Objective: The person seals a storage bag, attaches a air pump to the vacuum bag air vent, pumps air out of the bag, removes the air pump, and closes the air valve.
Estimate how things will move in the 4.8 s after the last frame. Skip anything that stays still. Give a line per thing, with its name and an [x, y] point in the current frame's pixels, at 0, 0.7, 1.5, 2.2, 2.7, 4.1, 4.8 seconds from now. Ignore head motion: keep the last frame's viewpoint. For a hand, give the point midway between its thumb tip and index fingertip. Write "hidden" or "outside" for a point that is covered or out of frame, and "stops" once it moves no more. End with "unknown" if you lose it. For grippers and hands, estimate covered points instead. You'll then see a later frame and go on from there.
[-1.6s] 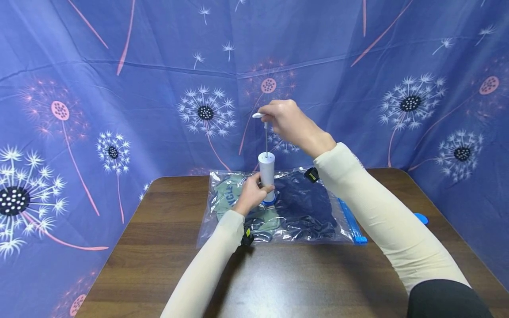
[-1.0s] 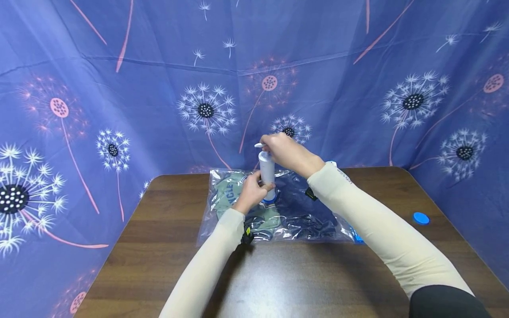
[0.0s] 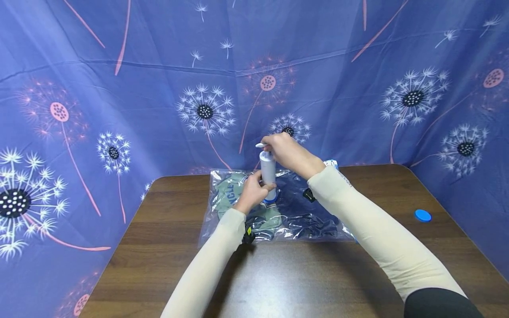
right hand: [270, 147] [268, 148] [270, 136] [266, 111] [269, 148] [269, 149] [267, 134]

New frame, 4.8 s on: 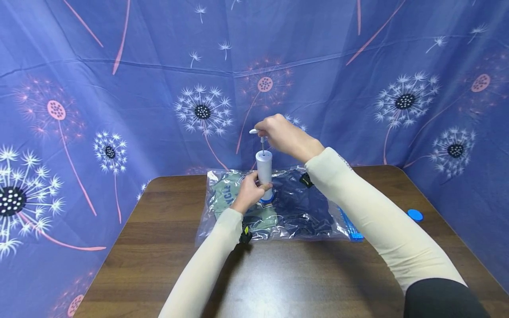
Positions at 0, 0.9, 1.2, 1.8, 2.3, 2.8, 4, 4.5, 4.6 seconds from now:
right hand: [264, 134] [264, 119] [265, 141] [265, 147] [266, 147] [265, 147] [266, 150] [265, 144] [263, 138]

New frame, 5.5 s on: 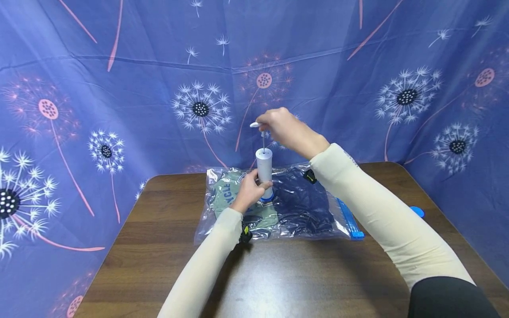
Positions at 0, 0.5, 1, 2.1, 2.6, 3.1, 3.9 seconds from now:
right hand: [263, 126] [265, 148] [264, 148] [265, 148] [264, 145] [262, 115] [265, 136]

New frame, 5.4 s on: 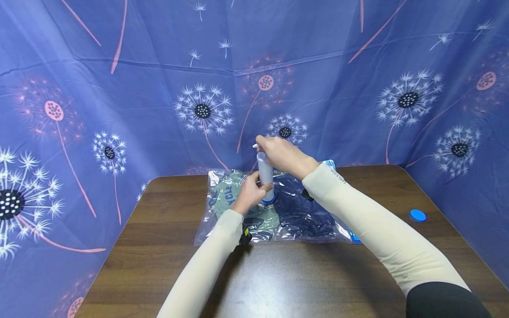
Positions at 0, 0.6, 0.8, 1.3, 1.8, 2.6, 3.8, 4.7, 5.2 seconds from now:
left hand: [275, 181] [275, 181] [275, 181] [275, 181] [275, 182] [276, 183] [260, 202] unknown
right hand: [265, 152] [269, 151] [268, 149] [268, 149] [264, 131] [263, 114] [264, 149] [266, 140] [265, 158]

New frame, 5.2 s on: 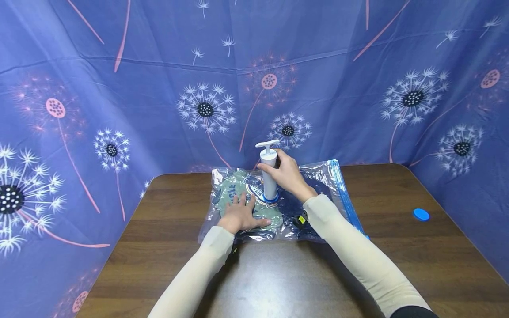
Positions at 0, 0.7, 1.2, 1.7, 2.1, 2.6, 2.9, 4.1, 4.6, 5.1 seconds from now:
left hand: [266, 209] [266, 209] [275, 186] [278, 181] [277, 181] [276, 184] stops

